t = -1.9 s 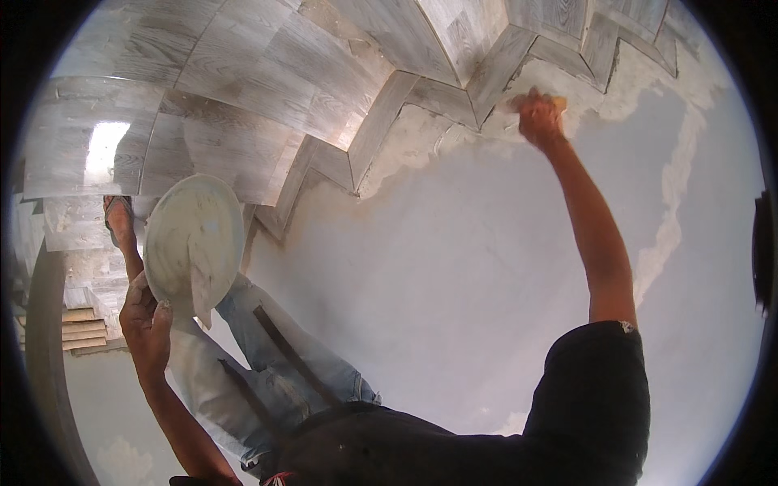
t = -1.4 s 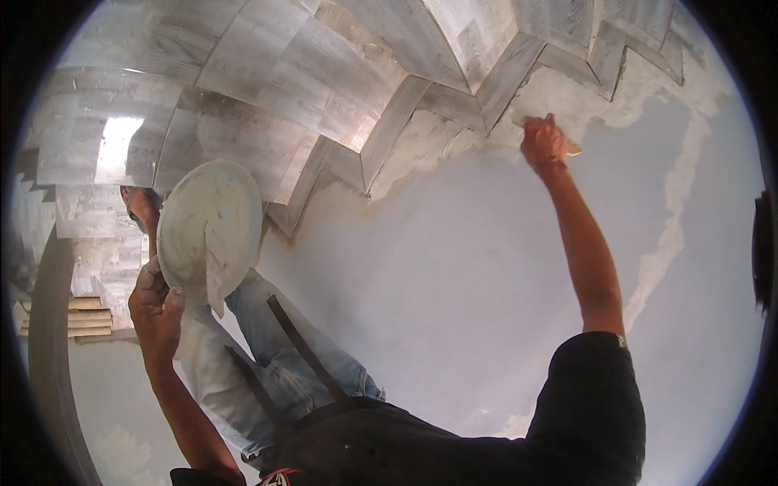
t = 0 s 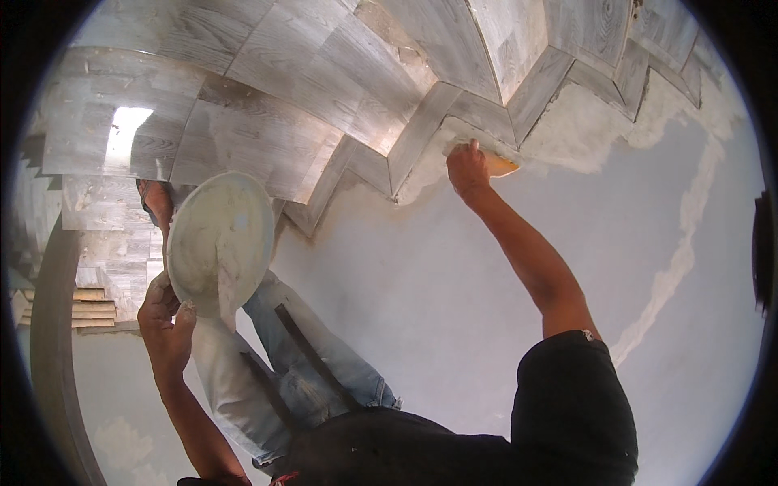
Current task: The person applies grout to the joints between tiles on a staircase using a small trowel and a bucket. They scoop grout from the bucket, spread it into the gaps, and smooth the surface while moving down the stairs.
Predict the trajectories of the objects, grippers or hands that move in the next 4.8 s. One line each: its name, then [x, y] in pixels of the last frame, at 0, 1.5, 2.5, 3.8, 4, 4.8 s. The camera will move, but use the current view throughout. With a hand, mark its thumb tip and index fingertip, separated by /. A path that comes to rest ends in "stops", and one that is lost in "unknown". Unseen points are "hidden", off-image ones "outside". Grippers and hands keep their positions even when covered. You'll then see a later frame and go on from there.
pale round bowl of grout: [220, 244] [219, 241] [234, 236] [263, 218] [293, 193] [391, 133]
yellow plastic scraper: [494, 163] [466, 157] [506, 170] [440, 182] [432, 180] [449, 172]
left hand: [187, 308]/[179, 268] [187, 299]/[179, 261] [194, 294]/[190, 252] [217, 276]/[215, 233] [234, 253]/[237, 210] [322, 160]/[342, 121]
right hand: [458, 158]/[462, 152] [430, 160]/[433, 157] [469, 156]/[474, 149] [438, 197]/[433, 182] [445, 203]/[445, 180] [462, 156]/[448, 138]

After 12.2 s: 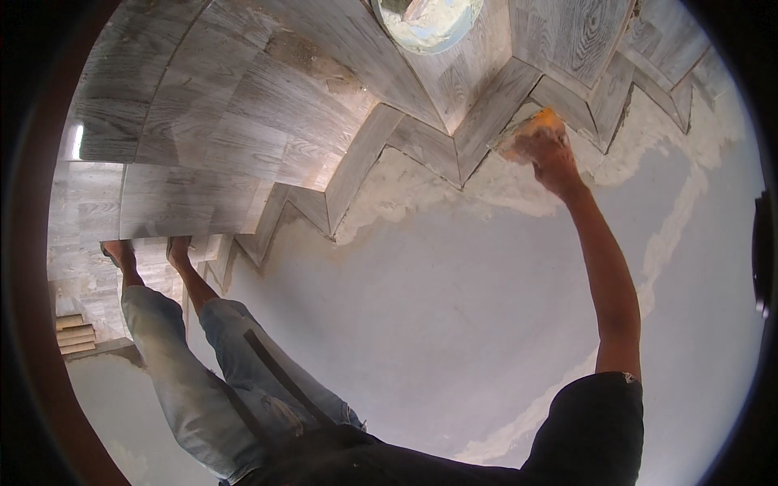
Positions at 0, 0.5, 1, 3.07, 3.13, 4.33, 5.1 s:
yellow plastic scraper: [530, 132] [538, 115] [554, 119] [513, 185] [531, 195] [563, 145] [545, 146]
right hand: [543, 161]/[523, 148] [553, 132]/[540, 119] [556, 133]/[547, 121] [510, 216]/[493, 200] [526, 217]/[511, 198] [526, 138]/[530, 127] [511, 140]/[514, 137]

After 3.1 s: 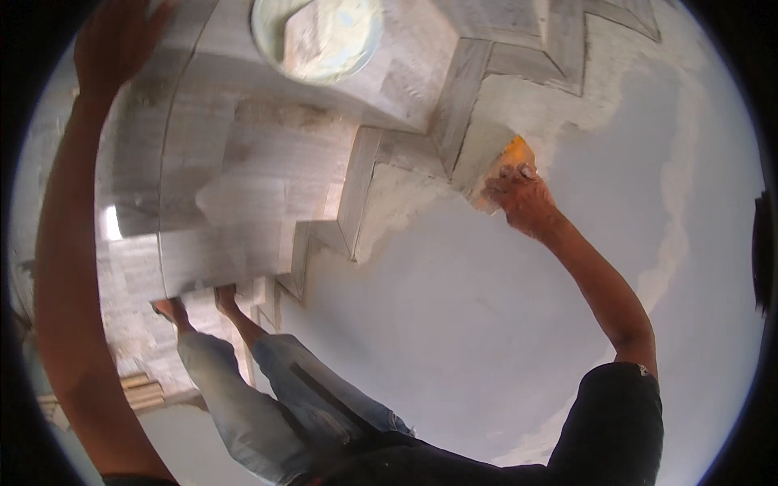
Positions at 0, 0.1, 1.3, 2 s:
yellow plastic scraper: [506, 168] [524, 172] [545, 111] [529, 119]
right hand: [512, 199]/[490, 188] [525, 195]/[505, 180] [506, 117]/[507, 105] [494, 124]/[496, 120]

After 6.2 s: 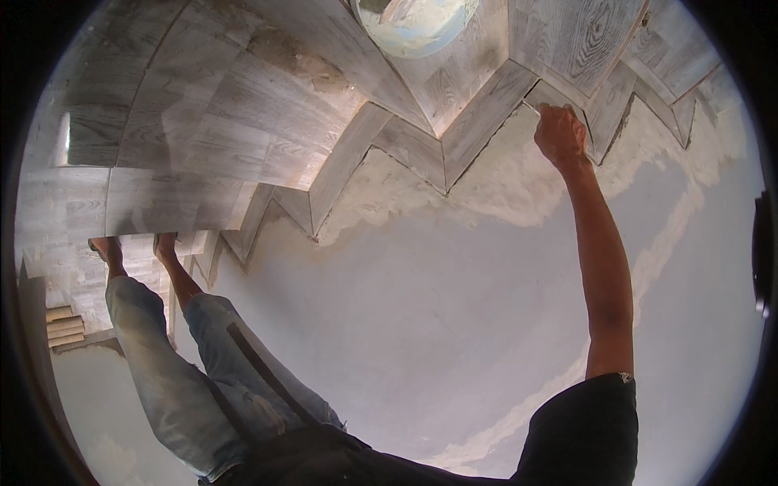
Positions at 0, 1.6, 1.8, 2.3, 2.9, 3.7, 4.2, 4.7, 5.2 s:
yellow plastic scraper: [535, 109] [519, 138] [534, 111] [498, 171] [514, 215] [575, 237] [580, 231] [556, 259] [547, 235]
right hand: [544, 122]/[543, 119] [541, 141]/[525, 133] [555, 120]/[541, 111] [522, 174]/[507, 167] [496, 225]/[490, 220] [542, 237]/[554, 221] [553, 223]/[556, 216] [532, 265]/[535, 241] [527, 233]/[528, 222]

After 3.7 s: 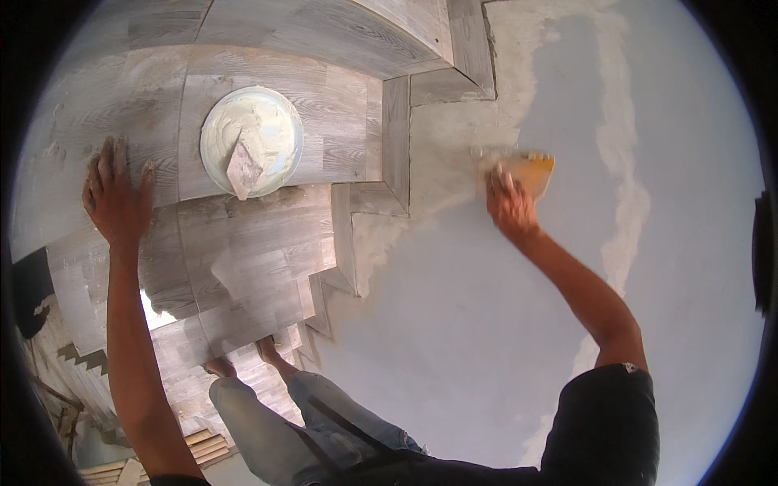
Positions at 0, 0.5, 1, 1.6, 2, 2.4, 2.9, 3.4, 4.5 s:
yellow plastic scraper: [525, 171] [524, 164] [521, 202] [498, 190] [513, 177] [513, 141] [502, 179] [420, 275] [358, 391]
right hand: [496, 194]/[494, 174] [494, 177]/[493, 169] [503, 222]/[492, 202] [480, 201]/[476, 191] [495, 180]/[492, 174] [486, 147]/[486, 144] [470, 192]/[466, 180] [435, 284]/[427, 274] [364, 388]/[360, 385]

